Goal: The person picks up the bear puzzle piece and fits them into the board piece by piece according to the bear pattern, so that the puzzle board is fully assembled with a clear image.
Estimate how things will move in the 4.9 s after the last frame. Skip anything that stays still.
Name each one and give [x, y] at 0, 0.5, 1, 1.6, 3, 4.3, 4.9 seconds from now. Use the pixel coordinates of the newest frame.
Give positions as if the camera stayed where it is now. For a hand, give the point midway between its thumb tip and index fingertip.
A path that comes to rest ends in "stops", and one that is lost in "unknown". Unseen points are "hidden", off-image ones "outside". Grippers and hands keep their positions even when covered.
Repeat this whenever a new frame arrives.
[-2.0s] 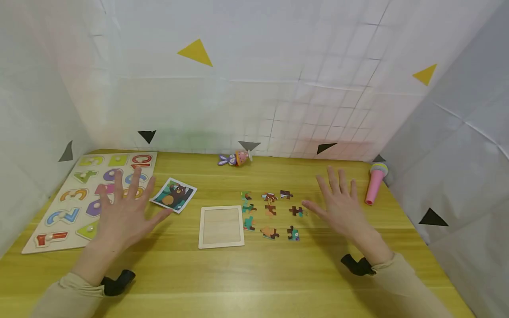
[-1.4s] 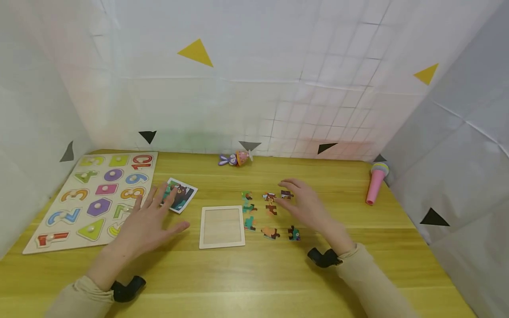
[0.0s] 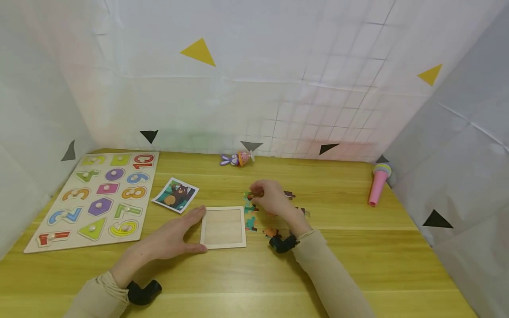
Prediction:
green and brown corner puzzle piece: [248, 196] [249, 196] [249, 196] [250, 195] [221, 213] [212, 217] [212, 217]
right hand: [255, 195] [257, 195] [257, 195] [258, 195] [230, 209] [219, 215] [219, 215]

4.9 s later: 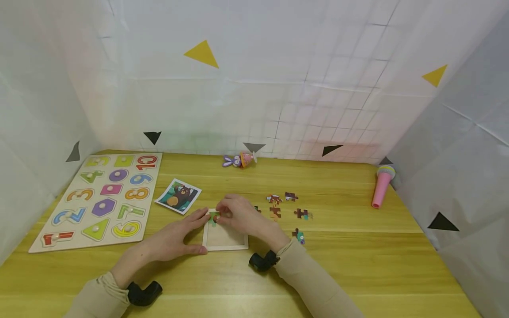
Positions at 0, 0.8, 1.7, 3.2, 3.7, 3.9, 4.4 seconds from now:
right hand: [221, 216] [223, 216] [223, 216] [277, 195] [283, 196] [283, 197] [281, 200]

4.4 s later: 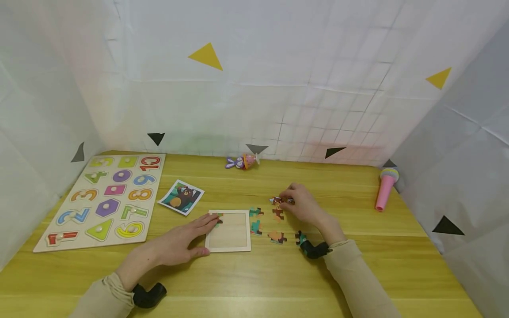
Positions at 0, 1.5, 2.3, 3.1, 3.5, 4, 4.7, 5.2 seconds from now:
bear face puzzle piece: [277, 201] [277, 201] [276, 200] [274, 198] [273, 198] [267, 199] [241, 203] [229, 210]
right hand: [284, 202] [285, 202] [285, 201] [284, 200] [282, 200] [276, 200] [251, 205] [239, 210]

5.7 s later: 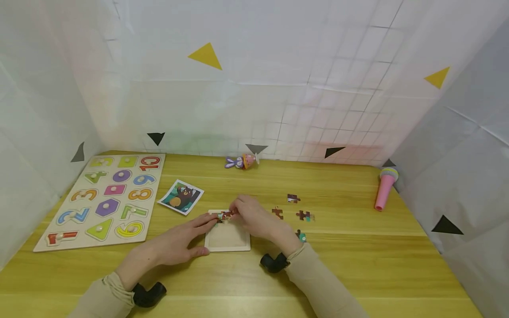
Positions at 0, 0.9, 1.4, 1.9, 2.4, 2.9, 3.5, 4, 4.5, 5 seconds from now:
left hand: [219, 234] [220, 234] [226, 232] [227, 231] [230, 234] stops
right hand: [236, 215] [237, 218] [237, 217] [236, 217] [236, 216] [237, 216] [238, 217] [251, 212] [285, 201] [299, 198]

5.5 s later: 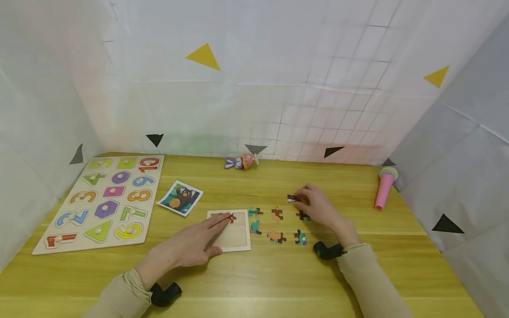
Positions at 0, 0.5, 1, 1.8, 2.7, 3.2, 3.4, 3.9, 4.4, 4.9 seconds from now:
dark purple and brown corner puzzle piece: [293, 199] [296, 201] [299, 200] [299, 200] [299, 201] [299, 199] [299, 198] [295, 197] [282, 198] [264, 198]
right hand: [299, 200] [304, 203] [304, 201] [306, 202] [308, 202] [307, 200] [307, 199] [304, 197] [290, 197] [272, 198]

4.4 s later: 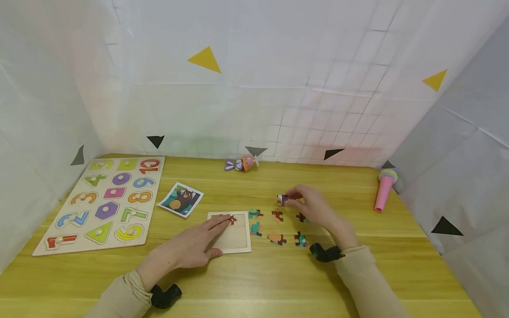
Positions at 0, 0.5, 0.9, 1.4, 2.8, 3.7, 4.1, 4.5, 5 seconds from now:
dark purple and brown corner puzzle piece: [282, 200] [264, 200] [251, 203] [239, 213] [241, 219] stops
right hand: [291, 199] [273, 200] [259, 203] [247, 211] [246, 221] [254, 213] [266, 211] [263, 214] [268, 215]

